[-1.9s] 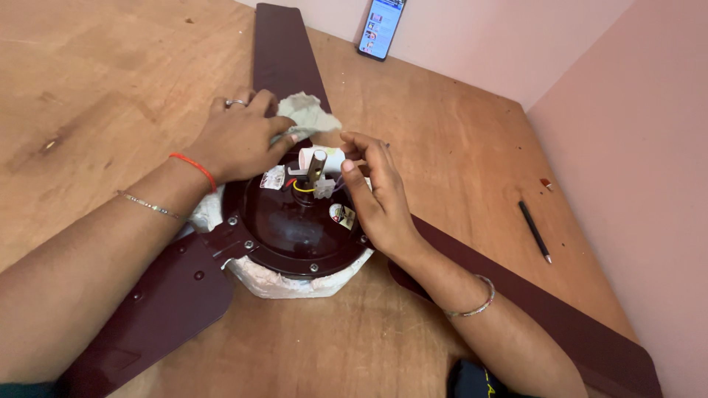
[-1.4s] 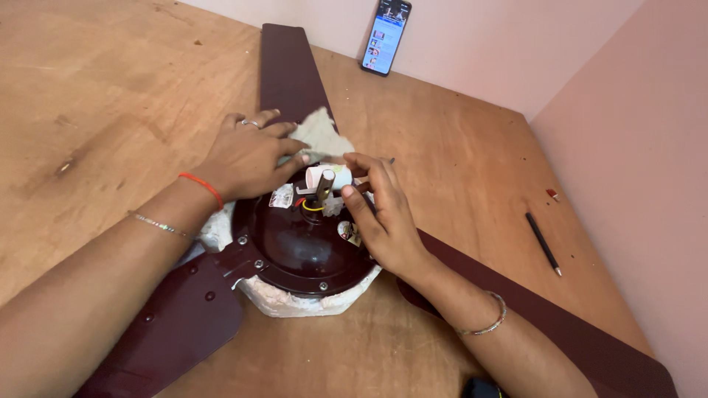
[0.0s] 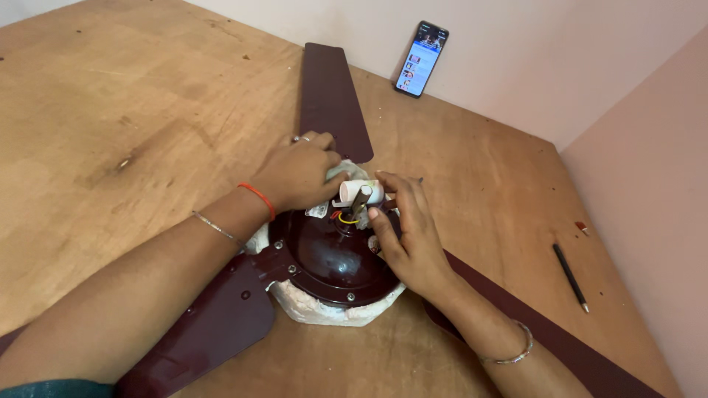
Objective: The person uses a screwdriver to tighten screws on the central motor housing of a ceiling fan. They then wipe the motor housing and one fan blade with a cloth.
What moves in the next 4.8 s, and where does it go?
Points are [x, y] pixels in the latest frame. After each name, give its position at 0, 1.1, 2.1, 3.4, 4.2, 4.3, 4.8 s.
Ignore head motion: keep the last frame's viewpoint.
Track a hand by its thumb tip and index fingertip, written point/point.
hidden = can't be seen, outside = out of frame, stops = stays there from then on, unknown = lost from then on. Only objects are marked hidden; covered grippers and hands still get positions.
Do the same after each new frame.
off-white cleaning cloth: [345, 170] [344, 152] [335, 144] [346, 160] [343, 160] [344, 157] [341, 163]
left hand: [340, 179]/[329, 172] [346, 170]/[336, 160] [341, 165]/[331, 170] [347, 163]/[338, 174] stops
right hand: [374, 213]/[379, 175] [370, 214]/[372, 180] [351, 239]/[366, 189] stops

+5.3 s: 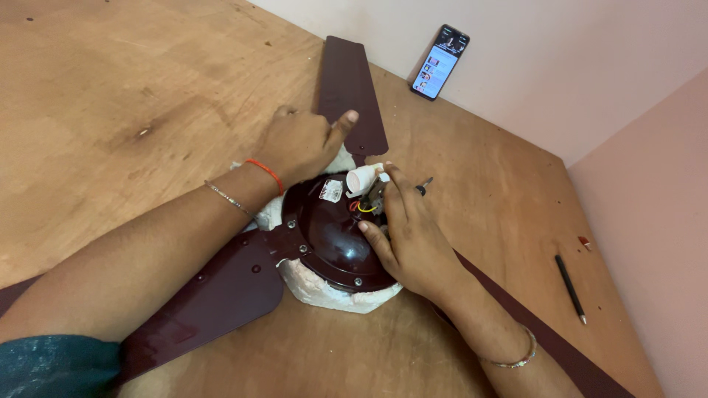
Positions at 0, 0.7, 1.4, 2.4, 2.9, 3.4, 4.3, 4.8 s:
off-white cleaning cloth: [340, 161] [338, 127] [330, 120] [336, 123] [368, 152] [366, 159] [362, 164] [342, 180]
left hand: [353, 122]/[317, 160] [354, 134]/[333, 152] [346, 126]/[332, 140] [350, 132]/[338, 144] [366, 147]/[342, 170] [368, 143]/[331, 172] [372, 147]/[335, 171] [372, 147]/[341, 172]

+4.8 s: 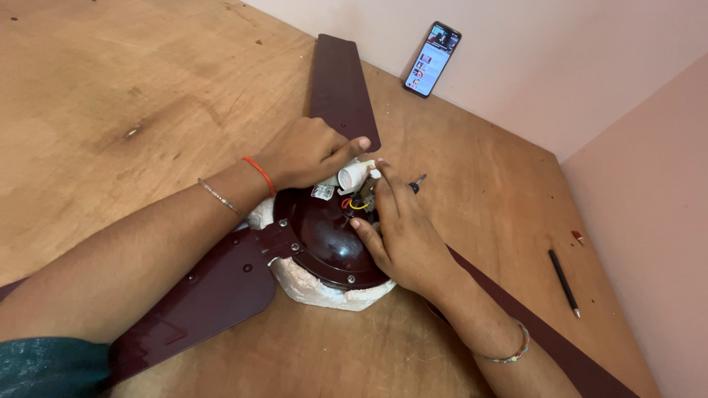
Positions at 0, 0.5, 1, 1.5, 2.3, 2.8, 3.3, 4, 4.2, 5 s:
off-white cleaning cloth: [335, 178] [363, 154] [348, 159] [333, 163] [320, 108] [294, 98] [323, 111] [324, 103] [335, 109] [355, 141]
left hand: [364, 144]/[334, 169] [359, 144]/[351, 161] [364, 149]/[344, 162] [349, 138]/[327, 147] [322, 105]/[319, 69] [301, 91]/[292, 69] [314, 101]/[323, 80] [307, 118]/[302, 79] [307, 112]/[321, 93] [347, 131]/[358, 137]

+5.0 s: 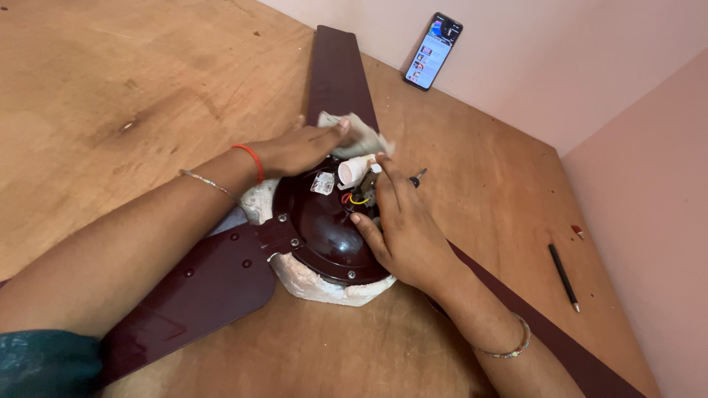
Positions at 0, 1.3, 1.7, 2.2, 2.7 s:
off-white cleaning cloth: [354, 136] [365, 147] [353, 122] [339, 91] [368, 140]
left hand: [346, 126]/[357, 132] [357, 155]/[347, 162] [355, 146]/[338, 155] [331, 105]/[328, 99] [346, 162]/[356, 152]

